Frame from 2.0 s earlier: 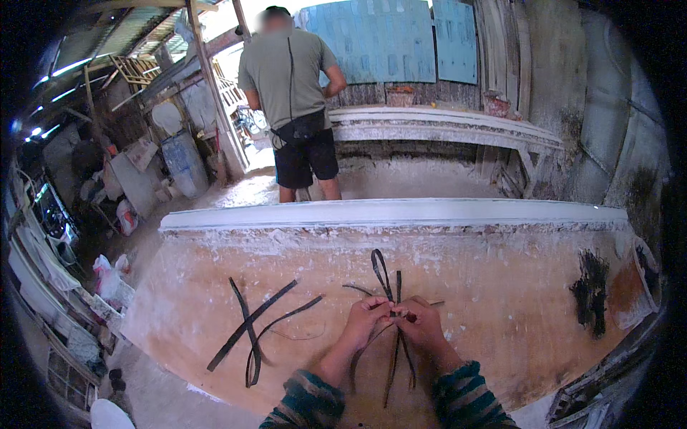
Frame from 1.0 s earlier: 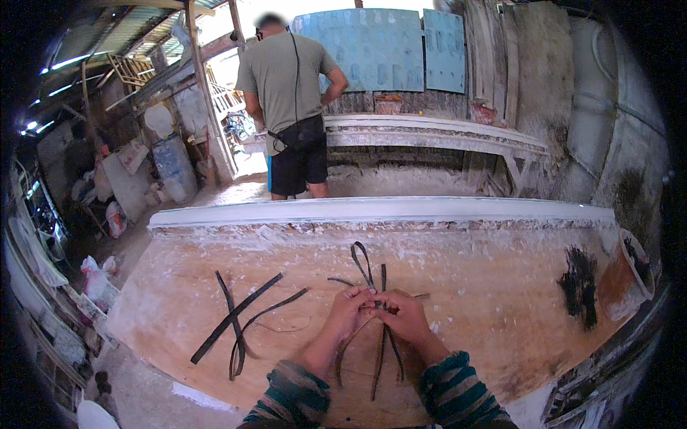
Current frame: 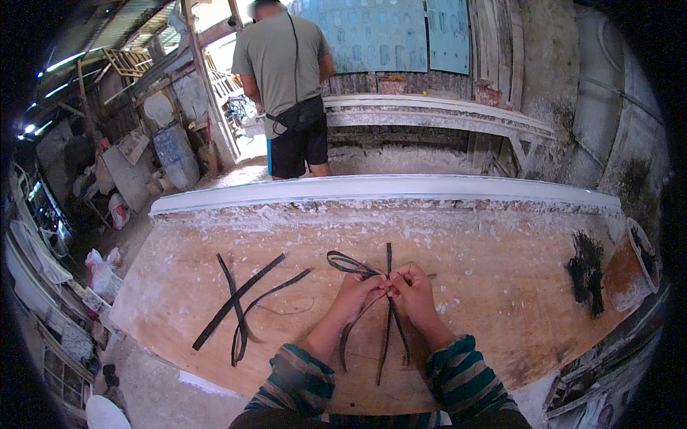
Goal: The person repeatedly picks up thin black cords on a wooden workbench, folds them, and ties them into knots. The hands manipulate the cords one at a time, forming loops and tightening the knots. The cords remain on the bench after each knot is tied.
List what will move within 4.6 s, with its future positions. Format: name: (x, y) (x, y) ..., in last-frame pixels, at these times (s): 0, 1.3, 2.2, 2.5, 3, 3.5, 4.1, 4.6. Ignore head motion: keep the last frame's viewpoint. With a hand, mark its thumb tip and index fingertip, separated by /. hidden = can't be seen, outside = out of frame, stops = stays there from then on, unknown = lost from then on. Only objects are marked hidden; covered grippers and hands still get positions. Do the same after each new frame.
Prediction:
thin black cord: (360, 268) (368, 258) (375, 265) (378, 262) (386, 259) (402, 265) (397, 272) (389, 281)

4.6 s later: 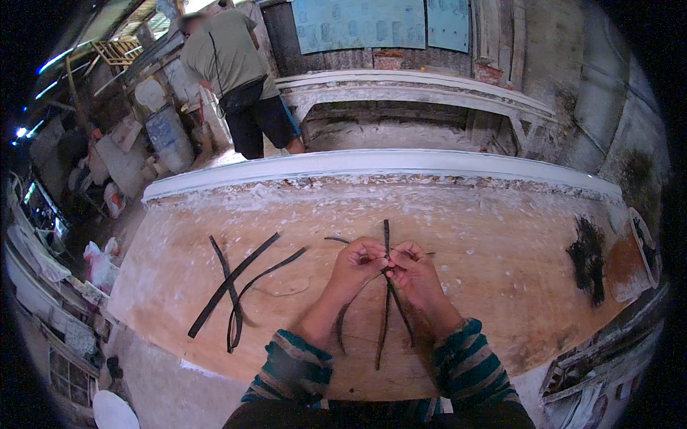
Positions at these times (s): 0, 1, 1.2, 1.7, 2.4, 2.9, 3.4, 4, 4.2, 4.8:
left hand: (386, 260)/(382, 250) (386, 263)/(380, 235) (387, 264)/(381, 236) (382, 256)/(381, 248) (382, 253)/(383, 250) (381, 256)/(384, 248) (382, 256)/(383, 252) (385, 263)/(392, 264) (387, 261)/(391, 263) (379, 250)/(377, 256)

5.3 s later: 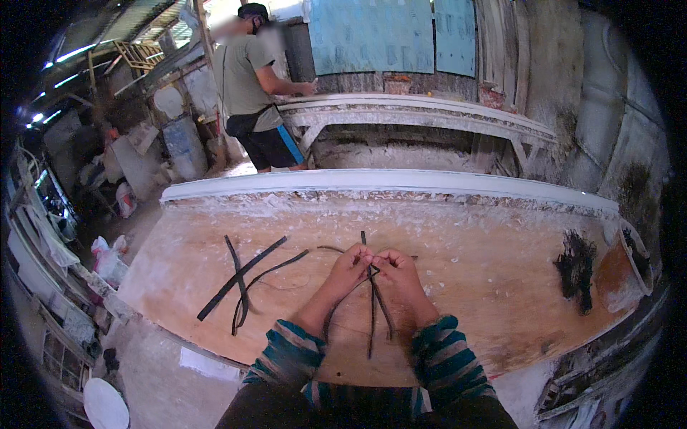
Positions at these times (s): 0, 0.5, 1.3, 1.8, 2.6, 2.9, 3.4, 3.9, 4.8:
thin black cord: (371, 268) (371, 424) outside outside (98, 404) (92, 410) (74, 377) (68, 375) (54, 367)
left hand: (371, 258)/(370, 260) outside/(365, 426) outside outside (96, 407)/(105, 412) (87, 409)/(94, 415) (69, 375)/(79, 387) (72, 380)/(77, 382) (51, 365)/(57, 376)
right hand: (376, 259)/(374, 262) outside outside outside (97, 404)/(102, 407) (94, 411)/(98, 411) (77, 378)/(80, 378) (66, 375)/(69, 375) (53, 366)/(57, 369)

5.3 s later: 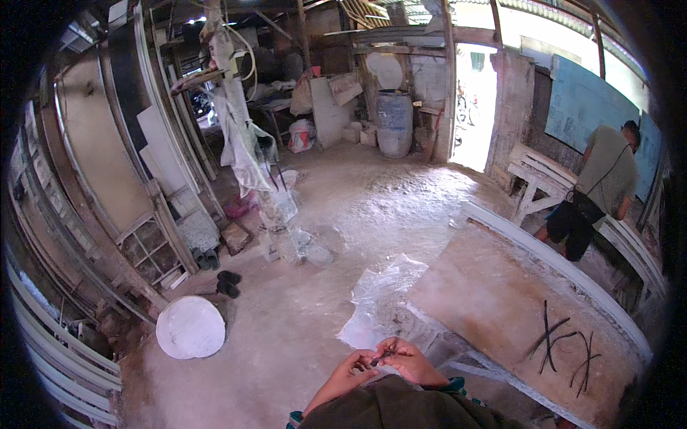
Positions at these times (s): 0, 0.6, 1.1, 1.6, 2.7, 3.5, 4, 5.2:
thin black cord: (377, 359) (455, 337) (477, 331) (476, 306) (437, 343) outside (472, 416) outside
left hand: (377, 373)/(376, 357) (443, 338)/(446, 336) (474, 324)/(470, 328) (462, 317)/(461, 314) (440, 336)/(441, 337) outside (476, 411)/(480, 410) outside
right hand: (386, 355)/(378, 350) (475, 337)/(466, 335) (491, 337)/(485, 334) (481, 302)/(486, 297) (426, 353)/(429, 351) outside (461, 425)/(466, 421) outside

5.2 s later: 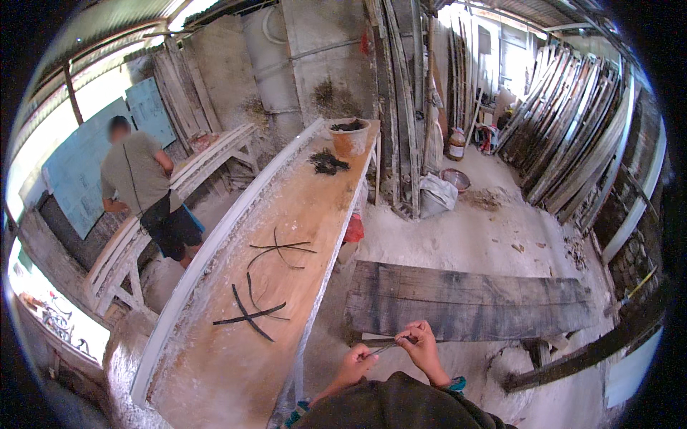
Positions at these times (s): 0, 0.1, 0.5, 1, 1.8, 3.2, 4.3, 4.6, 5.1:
thin black cord: (383, 344) (385, 338) (399, 341) (429, 332) (358, 328) (331, 336) (276, 301) (253, 326) (259, 320)
left hand: (379, 358)/(370, 359) (374, 343)/(368, 345) (391, 333)/(387, 335) (434, 345)/(428, 344) (353, 321)/(348, 322) (324, 329)/(319, 330) (272, 309)/(273, 312) (247, 323)/(244, 326) (259, 324)/(259, 326)
right hand: (399, 341)/(400, 335) (401, 339)/(402, 337) (421, 350)/(414, 350) (425, 312)/(427, 312) (374, 345)/(366, 342) (351, 340)/(343, 341) (283, 294)/(281, 292) (266, 324)/(261, 327) (265, 315)/(265, 312)

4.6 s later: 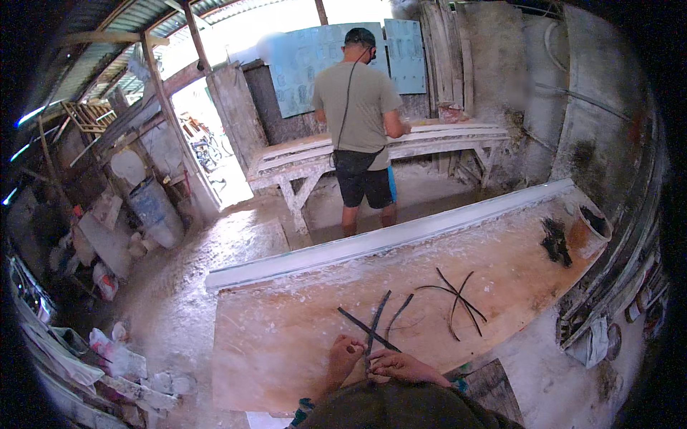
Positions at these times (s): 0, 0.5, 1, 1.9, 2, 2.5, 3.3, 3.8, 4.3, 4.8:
thin black cord: (367, 357) (379, 350) (422, 329) (488, 381) (489, 382) (495, 339) (465, 284) (453, 295) stops
left hand: (366, 346)/(361, 345) (375, 351)/(372, 351) (430, 339)/(429, 339) (471, 371)/(471, 373) (473, 369)/(472, 371) (480, 330)/(481, 328) (468, 294)/(464, 295) (444, 304)/(440, 307) (446, 301)/(441, 311) (444, 307)/(441, 311)
right hand: (378, 374)/(372, 369) (387, 356)/(391, 353) (409, 311)/(409, 309) (511, 377)/(504, 377) (510, 378)/(503, 377) (507, 350)/(507, 343) (467, 268)/(467, 272) (467, 281)/(469, 287) (469, 298)/(473, 302) (467, 289)/(471, 297)

